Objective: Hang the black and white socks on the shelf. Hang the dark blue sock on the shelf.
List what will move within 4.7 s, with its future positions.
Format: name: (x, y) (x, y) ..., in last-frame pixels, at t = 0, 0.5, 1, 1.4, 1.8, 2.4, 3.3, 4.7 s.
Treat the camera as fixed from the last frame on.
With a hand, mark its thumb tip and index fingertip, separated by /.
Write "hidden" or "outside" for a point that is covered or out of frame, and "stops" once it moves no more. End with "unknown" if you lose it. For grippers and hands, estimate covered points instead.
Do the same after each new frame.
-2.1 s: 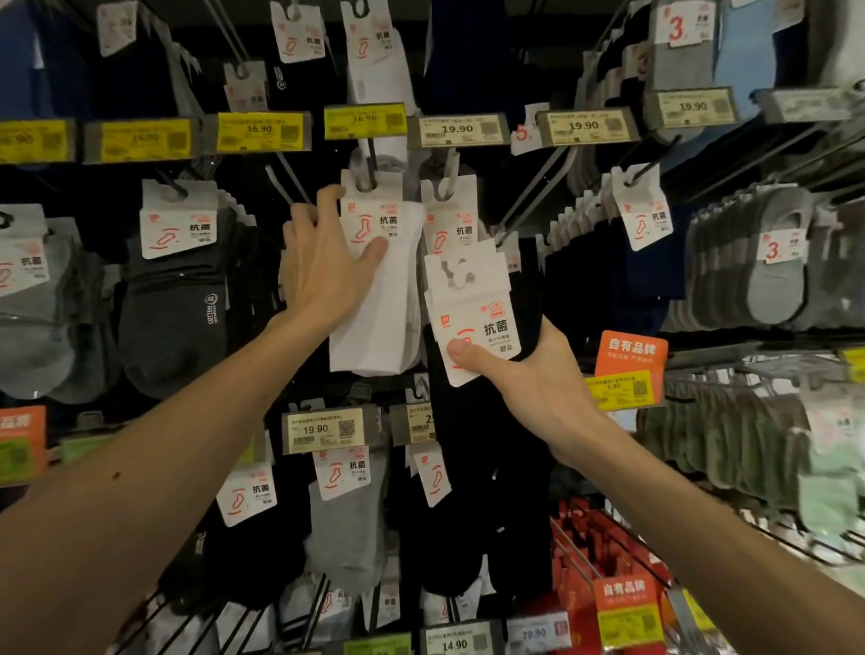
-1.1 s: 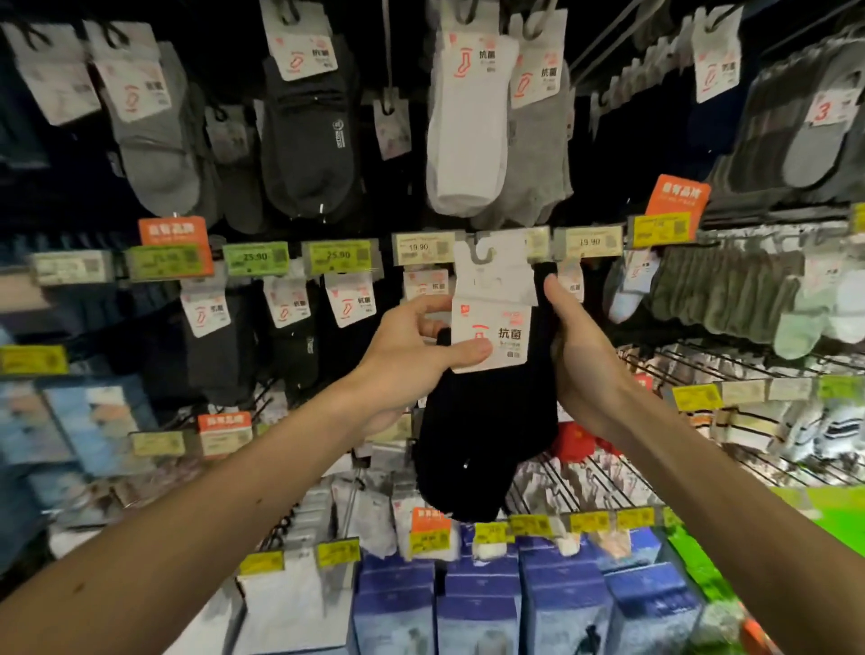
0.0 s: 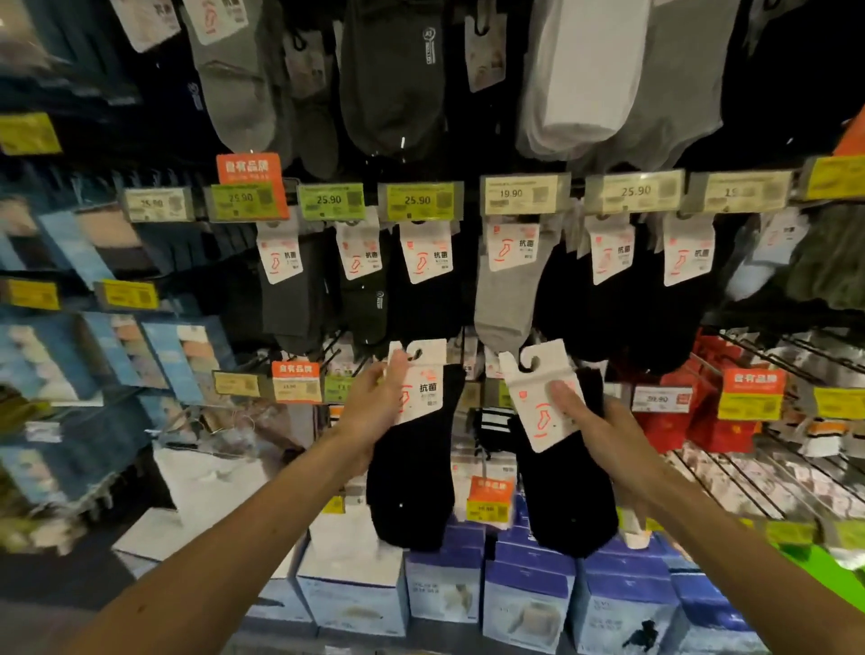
black socks with card label: (561, 452) (583, 379) (483, 347) (453, 307) (438, 286) (436, 290) hidden hidden
black socks with card label: (414, 448) (473, 396) (367, 373) (338, 320) (344, 294) (349, 299) (428, 286) (449, 296)
yellow-green 25.90 price tag holder: (420, 201) (420, 201) (420, 201) (422, 189) (423, 163) (421, 162) (419, 162) (436, 204)
left hand: (404, 353)/(417, 371) (471, 312)/(484, 308) (410, 290)/(399, 255) (383, 230)/(376, 189) (383, 201)/(385, 151) (384, 210)/(380, 150) (402, 201)/(374, 159) (480, 373)/(440, 392)
right hand: (548, 390)/(536, 398) (585, 320)/(584, 319) (478, 292)/(483, 289) (452, 252)/(456, 245) (437, 223)/(440, 218) (427, 229)/(435, 234) (434, 254)/(442, 224) (552, 497)/(570, 490)

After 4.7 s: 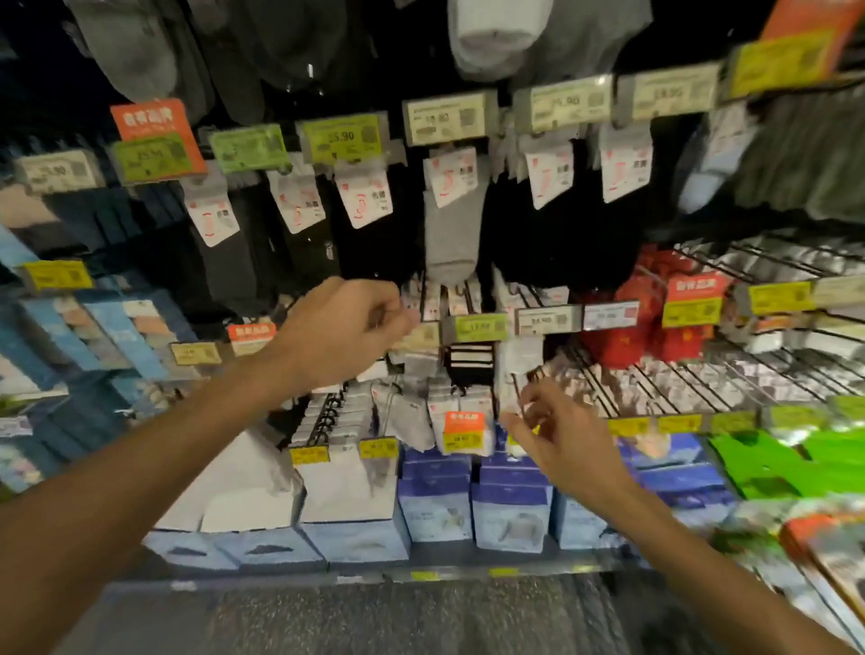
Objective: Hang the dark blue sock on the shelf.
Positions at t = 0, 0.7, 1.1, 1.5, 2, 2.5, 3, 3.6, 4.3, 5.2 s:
bunch of dark blue socks: hidden outside outside outside outside outside outside outside (679, 444) (471, 310)
left hand: (417, 310)/(378, 333) outside outside outside outside outside outside outside (664, 343)/(644, 298) (332, 227)/(337, 228)
right hand: (501, 418)/(518, 410) outside outside outside outside outside outside outside (744, 375)/(679, 364) (448, 255)/(451, 248)

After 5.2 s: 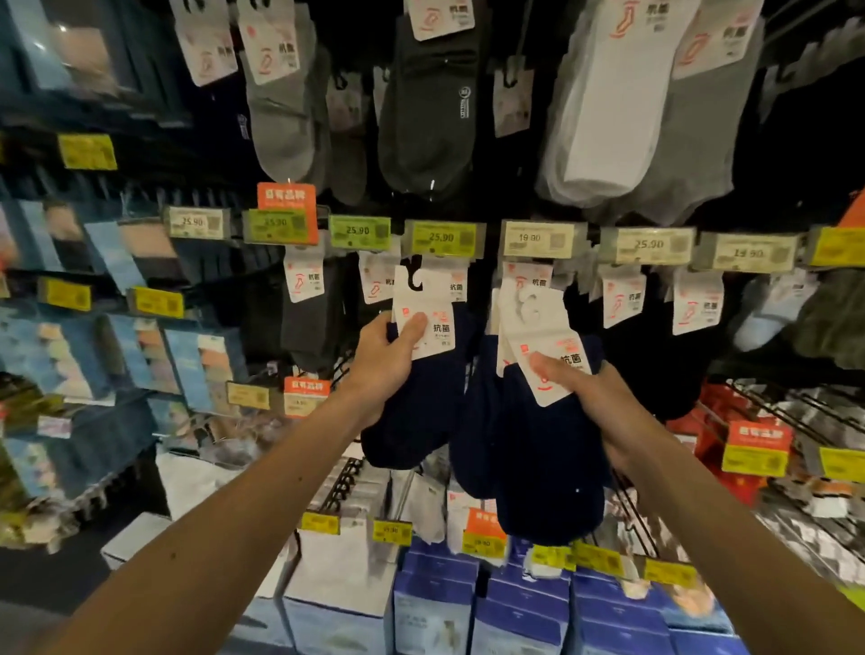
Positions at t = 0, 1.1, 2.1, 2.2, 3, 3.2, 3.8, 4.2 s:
bunch of dark blue socks: (538, 419) (531, 376) (504, 409) (497, 411) (549, 400) (559, 397) (545, 382) (535, 378)
dark blue socks with card label: (419, 375) (434, 324) (433, 320) (433, 320) hidden hidden hidden hidden
dark blue socks with card label: hidden hidden hidden hidden (429, 369) (427, 369) (429, 330) (438, 323)
yellow-green 25.90 price tag holder: (443, 239) (444, 209) (445, 239) (445, 239) (445, 239) (445, 239) (444, 206) (443, 207)
left hand: (419, 314)/(422, 315) (442, 276)/(409, 216) (459, 329)/(485, 336) (458, 331)/(480, 345) (425, 308)/(433, 304) (434, 301)/(437, 302) (428, 259)/(411, 209) (437, 268)/(407, 214)
right hand: (529, 364)/(528, 355) (528, 332)/(521, 315) (502, 355)/(490, 344) (503, 356)/(490, 345) (547, 352)/(543, 341) (556, 349)/(554, 333) (539, 336)/(535, 319) (526, 330)/(524, 316)

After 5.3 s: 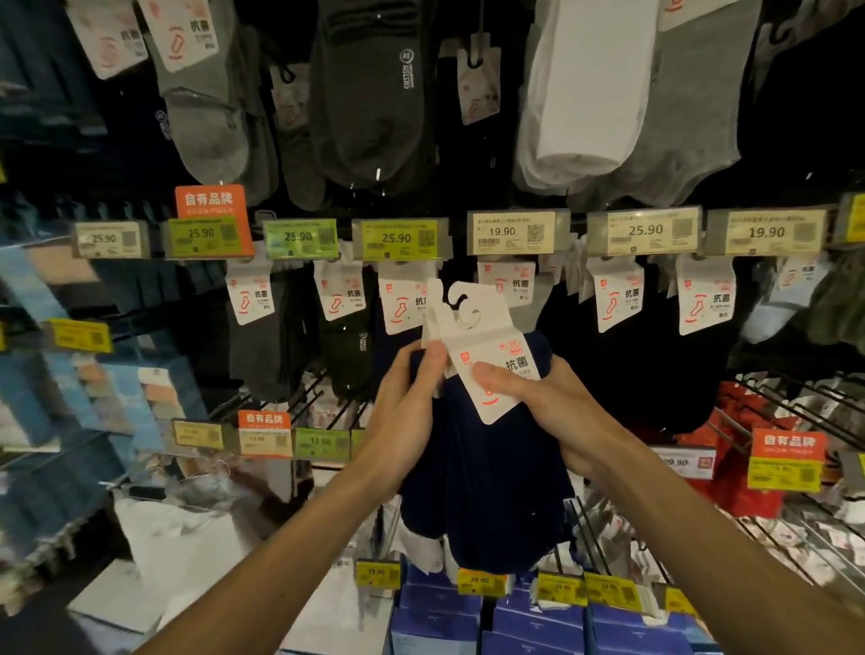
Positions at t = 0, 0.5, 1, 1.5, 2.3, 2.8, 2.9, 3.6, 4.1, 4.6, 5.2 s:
bunch of dark blue socks: (489, 439) (504, 445) (518, 423) (506, 419) (513, 416) (462, 422) (454, 419) (466, 372) (431, 339) (414, 340) hidden
dark blue socks with card label: (426, 439) (402, 414) (383, 393) (393, 343) (411, 335) (395, 311) (395, 311) hidden hidden hidden hidden
dark blue socks with card label: hidden hidden hidden hidden hidden (414, 421) (403, 419) (302, 372) (282, 326) (316, 336) (402, 339)
yellow-green 25.90 price tag holder: (400, 239) (400, 239) (400, 239) (397, 202) (396, 204) (401, 239) (401, 239) (401, 239) (400, 199) stops
left hand: (442, 342)/(454, 343) (390, 339)/(398, 355) (387, 324)/(373, 275) (386, 271)/(353, 201) (408, 294)/(355, 215) (410, 344)/(444, 347) (391, 346)/(428, 345) (362, 292)/(367, 255) (357, 240)/(366, 180) (368, 253)/(365, 183) (378, 249)/(358, 194)
right hand: (473, 371)/(467, 354) (481, 374)/(481, 363) (501, 351)/(499, 342) (487, 351)/(483, 340) (498, 353)/(494, 345) (440, 363)/(441, 347) (430, 364)/(435, 352) (432, 324)/(449, 312) (409, 272)/(413, 277) (424, 264)/(409, 295) (417, 291)/(422, 262)

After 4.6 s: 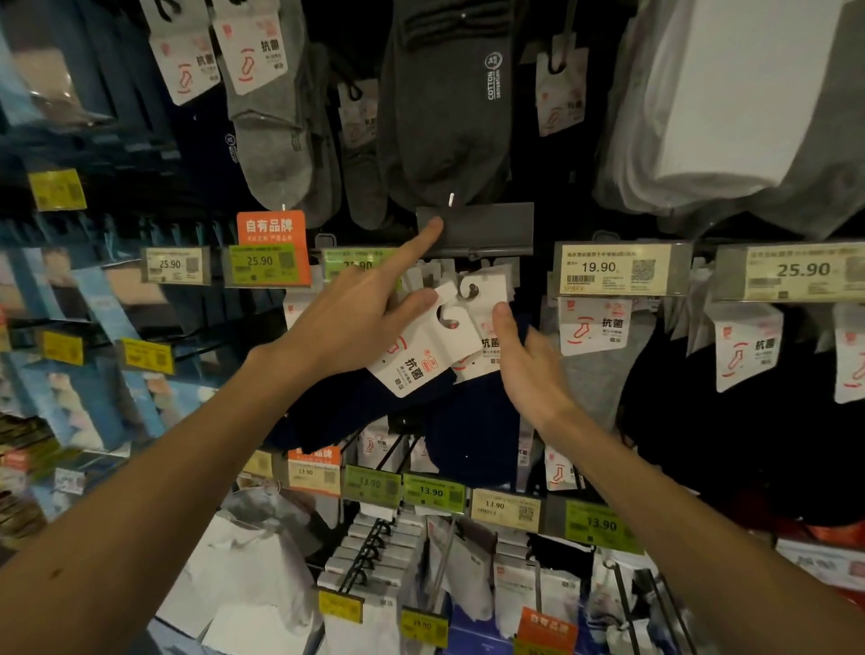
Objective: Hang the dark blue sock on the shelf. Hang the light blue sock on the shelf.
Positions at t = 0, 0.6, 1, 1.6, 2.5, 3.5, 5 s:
dark blue socks with card label: (372, 381) (468, 387) (476, 396) (481, 392) (472, 370) hidden hidden
yellow-green 25.90 price tag holder: (474, 227) (472, 228) (471, 229) (474, 272) (474, 272) hidden hidden
left hand: (434, 288)/(434, 208) (445, 283)/(426, 220) (444, 297)/(409, 237) (478, 341)/(443, 312) (445, 373)/(440, 346) unknown
right hand: (497, 300)/(475, 331) (488, 331)/(494, 297) (489, 336)/(488, 295) (483, 340)/(530, 314) (493, 383)/(523, 356) unknown

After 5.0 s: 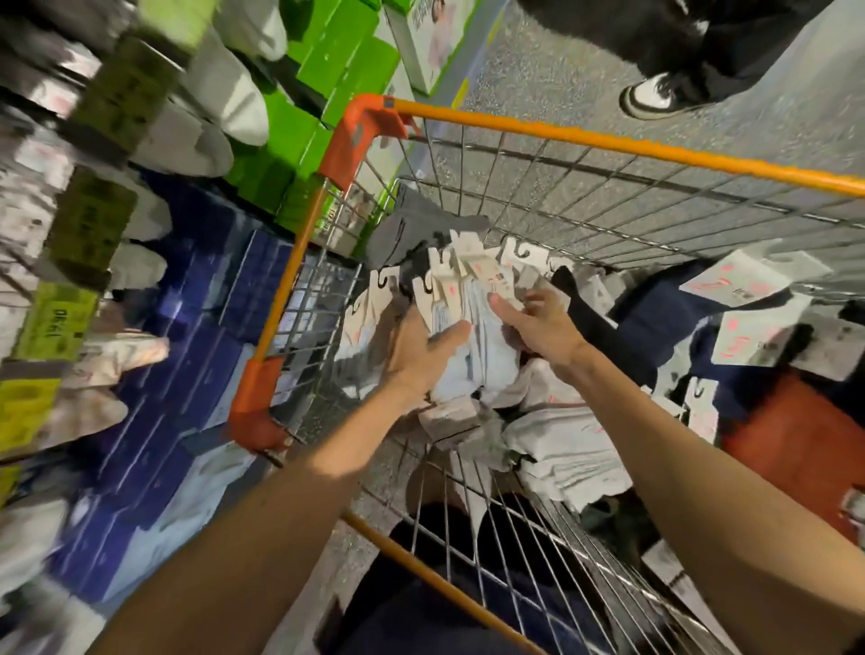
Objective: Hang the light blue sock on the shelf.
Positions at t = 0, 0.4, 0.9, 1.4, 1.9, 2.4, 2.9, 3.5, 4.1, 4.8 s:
bunch of light blue socks: (470, 324) (454, 334) hidden hidden hidden hidden hidden hidden hidden hidden
left hand: (474, 319)/(440, 304) (443, 274)/(410, 238) unknown
right hand: (489, 297)/(510, 302) (482, 247)/(438, 265) unknown

